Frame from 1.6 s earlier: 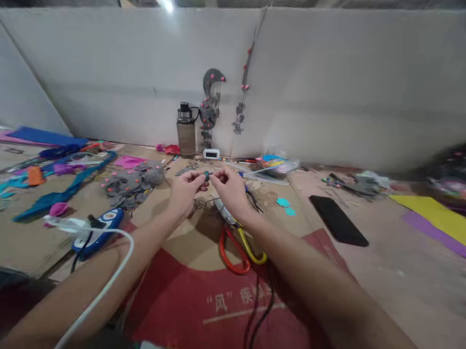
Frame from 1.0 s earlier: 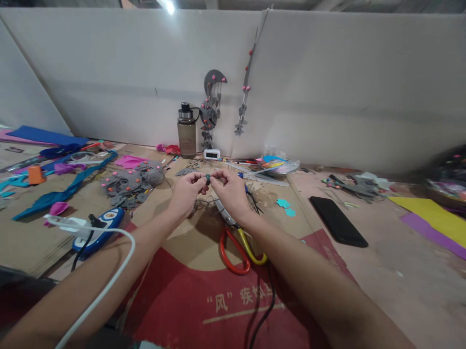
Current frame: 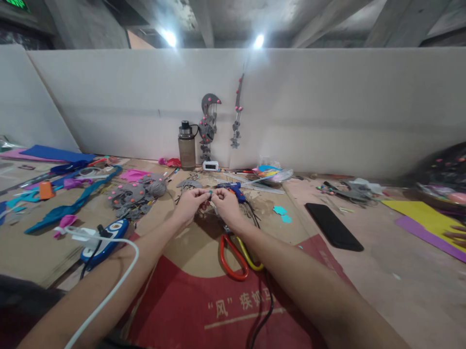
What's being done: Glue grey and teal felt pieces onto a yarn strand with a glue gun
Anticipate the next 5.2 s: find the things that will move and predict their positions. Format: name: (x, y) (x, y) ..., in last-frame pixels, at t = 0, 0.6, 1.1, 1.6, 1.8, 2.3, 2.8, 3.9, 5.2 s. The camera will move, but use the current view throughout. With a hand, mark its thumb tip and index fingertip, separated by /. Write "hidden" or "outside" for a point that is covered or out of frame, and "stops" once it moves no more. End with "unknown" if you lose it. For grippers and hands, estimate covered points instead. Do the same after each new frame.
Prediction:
grey yarn strand: (203, 212) (203, 212) (204, 214) (205, 213) (205, 214) (205, 215) (206, 217) (204, 213) (188, 221)
left hand: (212, 193)/(211, 196) (200, 194)/(201, 203) (200, 197)/(203, 197) unknown

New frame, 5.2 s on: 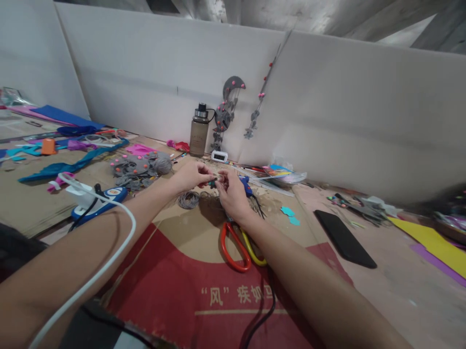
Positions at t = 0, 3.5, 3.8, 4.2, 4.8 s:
small grey and teal felt ornament: (213, 182) (194, 160) stops
blue hot glue gun: (245, 184) hidden (228, 166) stops
left hand: (217, 178)/(212, 178) (197, 162)/(191, 162) (200, 163)/(194, 163) stops

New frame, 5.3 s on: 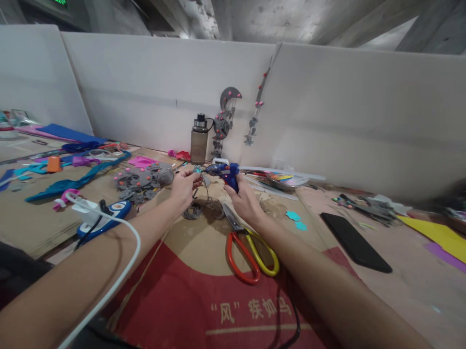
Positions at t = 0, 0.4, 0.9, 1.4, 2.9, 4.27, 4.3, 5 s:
small grey and teal felt ornament: (199, 171) (200, 171) (210, 176) (215, 176) (226, 186) (227, 186) stops
grey yarn strand: (193, 210) (193, 210) (195, 210) (198, 211) (210, 206) (213, 209) (213, 209) hidden
blue hot glue gun: (230, 174) (236, 174) (239, 188) (249, 194) hidden hidden hidden hidden
left hand: (203, 173)/(198, 172) (202, 175)/(197, 173) (213, 181)/(207, 179) (217, 180)/(211, 178) (230, 189)/(227, 188) (231, 190)/(228, 188) (231, 190)/(228, 188) (232, 192)/(233, 190)
right hand: (226, 185)/(225, 172) (231, 181)/(232, 178) (242, 192)/(246, 192) (215, 191)/(222, 184) (229, 178)/(230, 192) (231, 179)/(230, 195) stops

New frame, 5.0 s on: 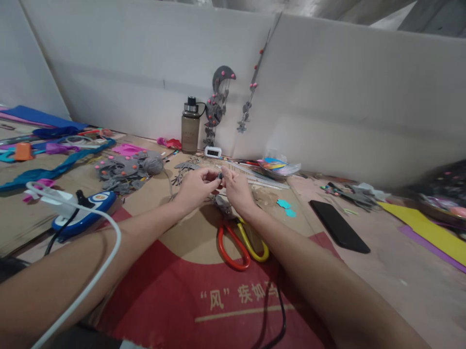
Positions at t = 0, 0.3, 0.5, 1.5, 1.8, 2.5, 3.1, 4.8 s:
left hand: (223, 181)/(224, 179) (223, 181)/(224, 180) (224, 181)/(224, 180) (215, 169)/(212, 171) (215, 170)/(215, 170) (215, 170)/(213, 172) (220, 175)/(217, 174) (215, 174)/(213, 176)
right hand: (223, 165)/(224, 185) (223, 166)/(222, 185) (221, 167)/(218, 183) (219, 170)/(218, 171) (220, 170)/(218, 172) (217, 171)/(217, 174) stops

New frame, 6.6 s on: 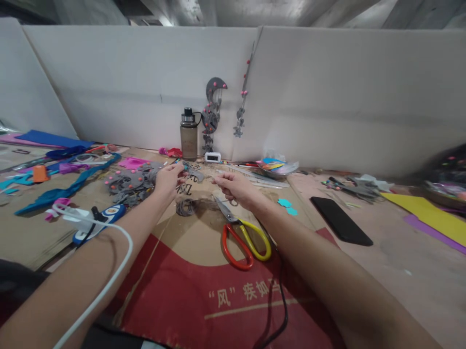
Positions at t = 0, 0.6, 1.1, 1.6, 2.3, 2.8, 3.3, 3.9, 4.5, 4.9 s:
small grey and teal felt ornament: (185, 168) (174, 165) (171, 164) (167, 163) (174, 162) (193, 169) stops
grey yarn strand: (186, 207) (185, 203) (193, 208) (193, 206) (190, 216) stops
blue hot glue gun: (234, 197) (234, 197) (234, 197) (234, 197) (225, 177) (233, 183) (224, 162) (217, 167) stops
left hand: (186, 166)/(183, 167) (173, 165)/(172, 165) (168, 164)/(168, 164) (165, 163)/(166, 163) (174, 162)/(173, 164) (191, 168)/(189, 171) (191, 170)/(189, 173) (192, 166)/(190, 169) stops
right hand: (214, 179)/(215, 184) (244, 144)/(235, 144) (274, 122)/(255, 111) (244, 220)/(212, 243) (226, 179)/(231, 187) (237, 190)/(237, 192) (221, 176)/(219, 168) (217, 179)/(214, 172) stops

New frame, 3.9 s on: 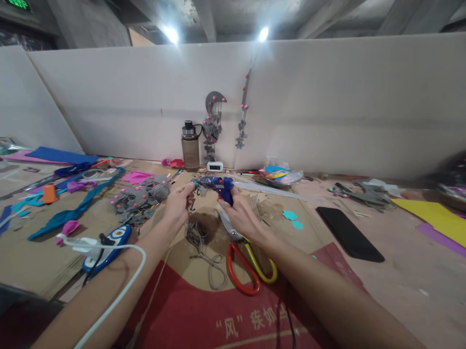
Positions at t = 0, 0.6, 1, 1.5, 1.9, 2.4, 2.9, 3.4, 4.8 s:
small grey and teal felt ornament: (197, 184) (197, 184) (198, 185) (198, 185) (194, 184) (201, 183) (211, 187) (213, 192) (215, 199)
blue hot glue gun: (221, 186) (220, 187) (221, 188) (222, 188) (233, 184) (231, 194) (247, 198) stops
left hand: (196, 184)/(194, 186) (197, 183)/(195, 185) (196, 183)/(195, 185) (197, 184)/(196, 185) (194, 183)/(192, 184) (200, 185)/(200, 184) (207, 190)/(208, 188) (211, 192)/(211, 192) (213, 200)/(213, 201)
right hand: (221, 198)/(218, 190) (220, 200)/(217, 189) (220, 201)/(217, 189) (220, 200)/(218, 190) (228, 193)/(228, 190) (229, 193)/(234, 193) (213, 194)/(218, 191) (217, 191)/(219, 196) (218, 199)/(217, 196)

